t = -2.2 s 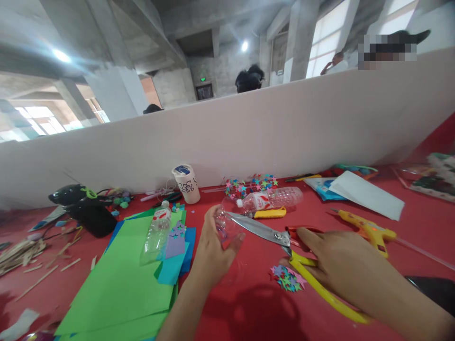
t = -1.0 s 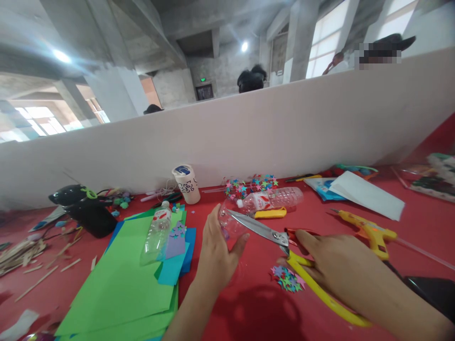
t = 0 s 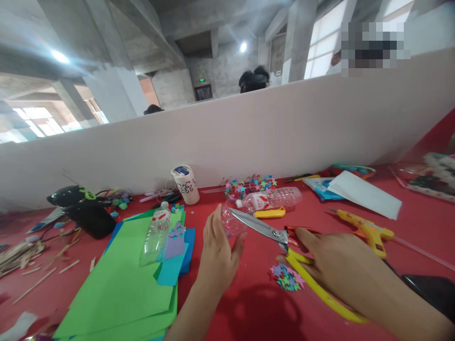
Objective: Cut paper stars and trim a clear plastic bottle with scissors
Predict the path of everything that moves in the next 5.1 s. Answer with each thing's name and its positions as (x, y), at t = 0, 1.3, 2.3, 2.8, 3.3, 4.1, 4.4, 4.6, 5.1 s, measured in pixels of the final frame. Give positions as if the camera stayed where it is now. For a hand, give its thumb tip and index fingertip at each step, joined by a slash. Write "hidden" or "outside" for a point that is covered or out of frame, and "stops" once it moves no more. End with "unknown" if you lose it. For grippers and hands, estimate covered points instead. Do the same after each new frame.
right hand: (296, 248)/(301, 249) (299, 253)/(302, 253) (291, 251)/(301, 252) (287, 253)/(299, 250) (299, 251)/(303, 252) (287, 253)/(298, 251) (291, 253)/(300, 251) (294, 250)/(299, 252) (293, 249)/(302, 252)

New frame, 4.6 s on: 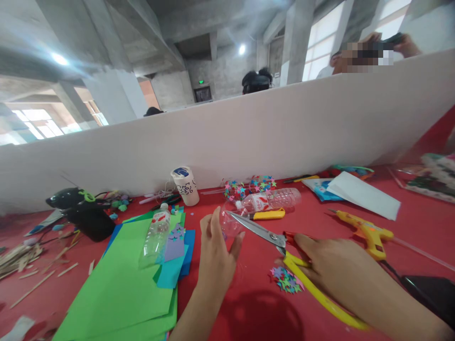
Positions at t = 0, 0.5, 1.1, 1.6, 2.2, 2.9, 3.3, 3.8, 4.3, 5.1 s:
right hand: (294, 252)/(299, 253) (293, 250)/(302, 254) (293, 252)/(298, 251) (290, 251)/(299, 250) (292, 253)/(302, 252) (288, 252)/(298, 250) (292, 252)/(297, 250) (291, 255)/(304, 255) (286, 244)/(296, 250) (298, 256)/(300, 252)

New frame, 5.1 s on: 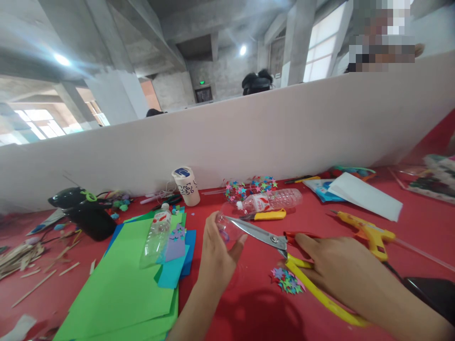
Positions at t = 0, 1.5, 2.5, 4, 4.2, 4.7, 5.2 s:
scissors with yellow and red handles: (284, 244) (285, 243) (283, 243) (301, 236) (307, 222) (310, 228) (289, 241)
cut clear bottle top with blue cap: (227, 229) (227, 230) (228, 228) (271, 283) (276, 281) (233, 224) (219, 220)
left hand: (240, 233)/(218, 212) (240, 235)/(220, 214) (240, 234)/(220, 210) (251, 254)/(278, 287) (256, 262)/(284, 269) (245, 233)/(233, 217) (234, 228)/(215, 210)
right hand: (300, 257)/(302, 253) (291, 255)/(298, 251) (299, 256)/(298, 251) (282, 258)/(296, 262) (282, 240)/(299, 264) (288, 246)/(306, 250) (286, 253)/(300, 253)

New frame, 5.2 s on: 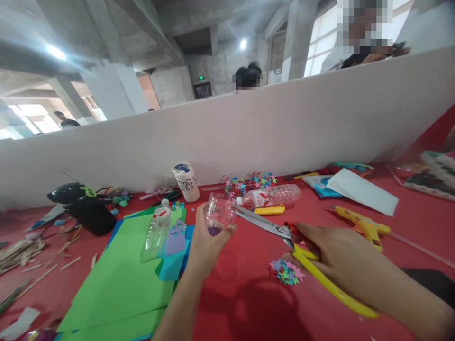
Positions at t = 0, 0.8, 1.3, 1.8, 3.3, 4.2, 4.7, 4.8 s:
cut clear bottle top with blue cap: (219, 214) (226, 220) (231, 219) stops
left hand: (234, 222)/(215, 204) (241, 227)/(222, 204) (238, 228)/(226, 203) (234, 228)/(221, 202) (237, 226)/(222, 202) (238, 227)/(216, 200) (236, 228)/(217, 199) (236, 228)/(220, 200)
right hand: (285, 246)/(298, 246) (289, 244)/(300, 247) (288, 246)/(299, 243) (287, 242)/(298, 247) (277, 240)/(298, 248) (279, 242)/(295, 248) (282, 246)/(298, 247) (280, 246)/(299, 249)

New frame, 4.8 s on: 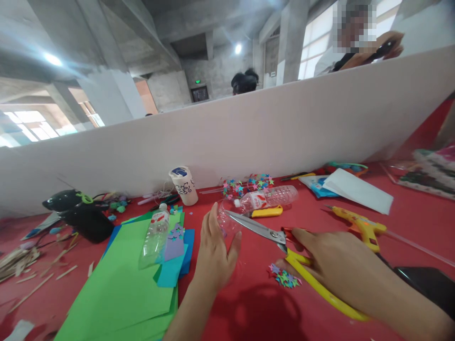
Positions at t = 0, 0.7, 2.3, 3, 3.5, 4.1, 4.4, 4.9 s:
scissors with yellow and red handles: (282, 239) (281, 238) (280, 238) (278, 255) (292, 238) (301, 239) (278, 242) (278, 249)
cut clear bottle top with blue cap: (227, 222) (228, 222) (226, 222) (218, 218) (208, 242) (239, 265) (222, 265) (217, 265)
left hand: (234, 231)/(217, 204) (236, 230)/(217, 204) (234, 230)/(215, 203) (218, 216)/(210, 202) (214, 255)/(205, 231) (221, 259)/(243, 247) (202, 258)/(220, 238) (197, 257)/(217, 240)
right hand: (278, 248)/(297, 250) (289, 245)/(297, 247) (281, 246)/(297, 248) (275, 269)/(293, 269) (285, 248)/(314, 255) (281, 245)/(303, 252) (277, 253)/(295, 257) (282, 259)/(291, 260)

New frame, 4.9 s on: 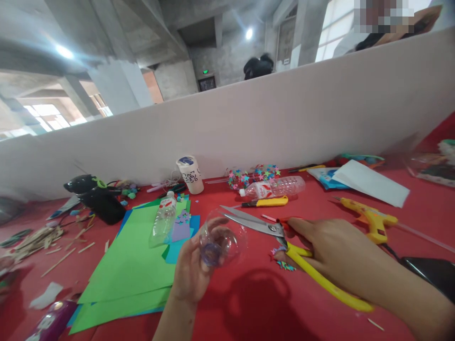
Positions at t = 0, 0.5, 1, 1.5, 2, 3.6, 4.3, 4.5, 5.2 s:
cut clear bottle top with blue cap: (221, 241) (223, 242) (221, 242) (220, 243) (221, 242) (223, 259) (220, 247) (220, 249) (222, 256)
left hand: (203, 233)/(222, 220) (205, 233)/(222, 221) (203, 231)/(225, 221) (202, 230)/(224, 225) (204, 230)/(227, 225) (211, 229)/(240, 249) (215, 225)/(238, 242) (216, 227)/(239, 247) (219, 231)/(238, 258)
right hand: (284, 241)/(293, 243) (282, 242)/(297, 246) (286, 239)/(299, 244) (279, 242)/(293, 245) (280, 241)/(296, 248) (280, 240)/(298, 246) (275, 244)/(290, 245) (275, 248)/(290, 247) (270, 247)/(293, 250)

